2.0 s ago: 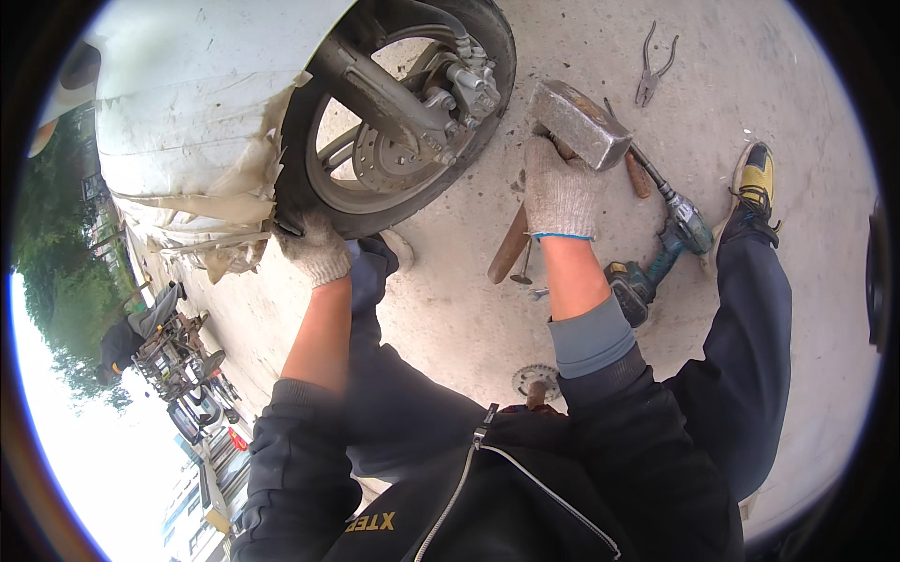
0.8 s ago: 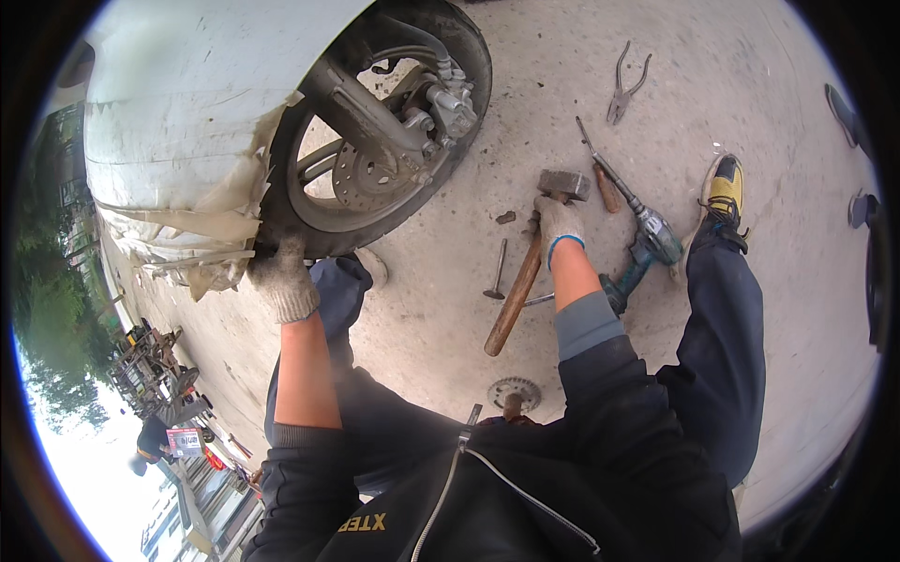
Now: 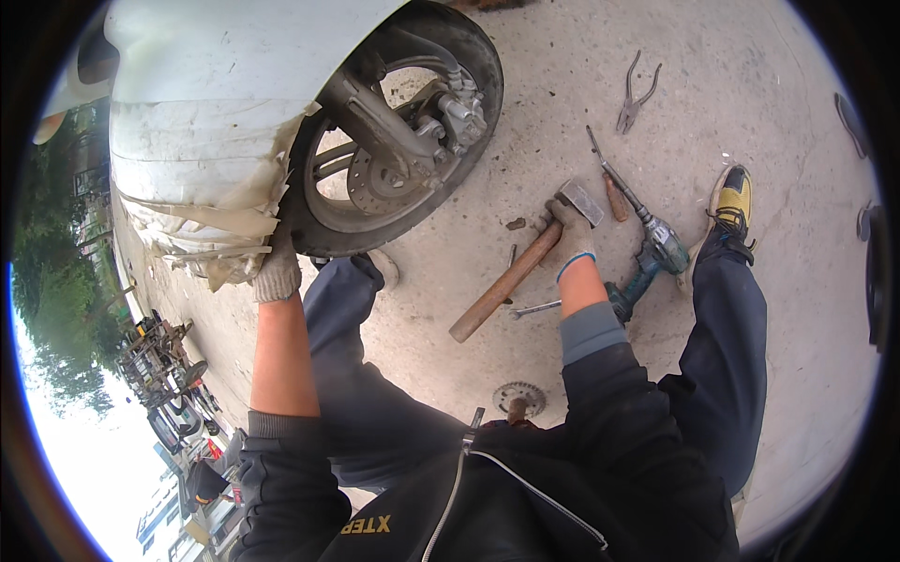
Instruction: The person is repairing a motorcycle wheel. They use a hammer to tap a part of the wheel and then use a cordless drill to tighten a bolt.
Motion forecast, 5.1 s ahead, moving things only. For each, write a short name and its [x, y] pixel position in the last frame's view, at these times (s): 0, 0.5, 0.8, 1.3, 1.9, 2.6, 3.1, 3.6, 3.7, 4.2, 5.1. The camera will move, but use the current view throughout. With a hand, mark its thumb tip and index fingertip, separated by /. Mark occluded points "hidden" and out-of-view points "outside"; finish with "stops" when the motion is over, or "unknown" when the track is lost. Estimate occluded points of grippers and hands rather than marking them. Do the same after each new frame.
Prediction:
sledgehammer with wooden handle: [533, 256] [536, 253] [532, 250] [531, 245] [513, 257] stops
teal cordless impact wrench: [650, 260] [650, 260] [650, 260] [650, 260] [646, 270] [597, 304] [570, 289] [557, 291] stops
motorcycle front wheel: [391, 146] [389, 144] [389, 146] [389, 146] [407, 140] stops
left hand: [280, 210]/[255, 189] [325, 235]/[304, 229] [281, 195]/[255, 170] [287, 201]/[275, 183] [318, 169]/[297, 154] [329, 166]/[305, 148] [326, 169]/[303, 152] stops
right hand: [552, 203]/[552, 200] [555, 204]/[553, 200] [564, 199]/[556, 199] [555, 224]/[564, 229] [633, 265]/[640, 265] [583, 283]/[590, 255] [557, 251]/[563, 240] [538, 259]/[541, 248] stops

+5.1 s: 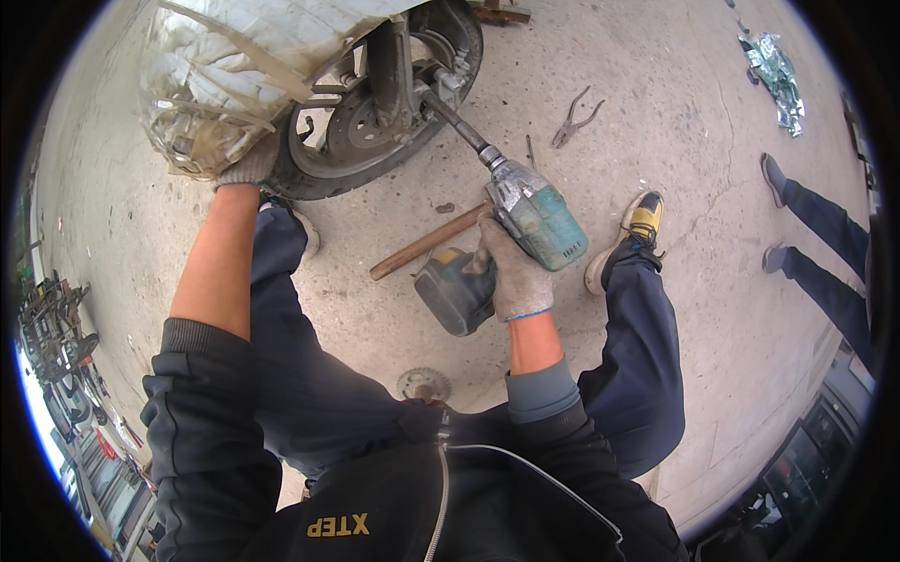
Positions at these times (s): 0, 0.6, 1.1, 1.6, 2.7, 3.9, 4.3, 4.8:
teal cordless impact wrench: [509, 242] [508, 242] [507, 244] [516, 254] [484, 258] stops
right hand: [483, 220]/[484, 214] [483, 223]/[486, 217] [482, 225]/[484, 218] [494, 238]/[493, 229] [456, 256]/[457, 240] [458, 247]/[460, 242] [459, 246]/[461, 242] [457, 253]/[461, 238]

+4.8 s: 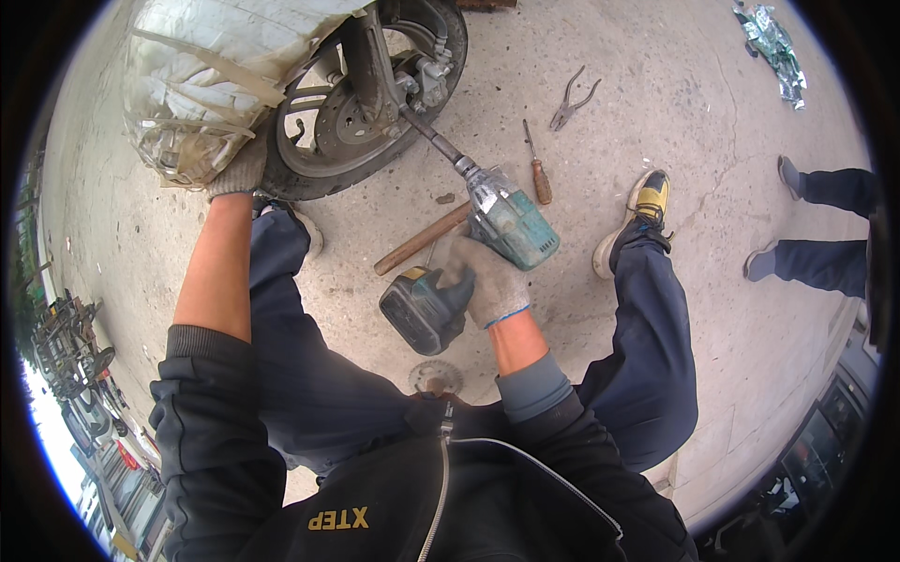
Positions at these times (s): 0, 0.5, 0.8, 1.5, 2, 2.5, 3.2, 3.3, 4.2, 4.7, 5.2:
teal cordless impact wrench: [482, 246] [483, 245] [484, 245] [489, 243] [489, 243] [485, 241] [485, 241] [485, 241] [514, 247] [529, 261] [508, 262]
left hand: [268, 113]/[254, 93] [265, 114]/[255, 93] [266, 115]/[255, 94] [266, 115]/[254, 92] [411, 286]/[332, 208] [463, 315]/[417, 262] [466, 315]/[424, 265] [468, 314]/[425, 265] [350, 197]/[292, 188] [283, 131]/[250, 104] [260, 172]/[238, 148]
right hand: [454, 243]/[458, 228] [454, 245]/[459, 229] [456, 242]/[459, 230] [459, 241]/[460, 233] [456, 239]/[458, 228] [454, 240]/[452, 239] [456, 236]/[454, 236] [456, 236]/[455, 237] [494, 238]/[491, 223] [531, 246]/[529, 252] [430, 97]/[465, 71]

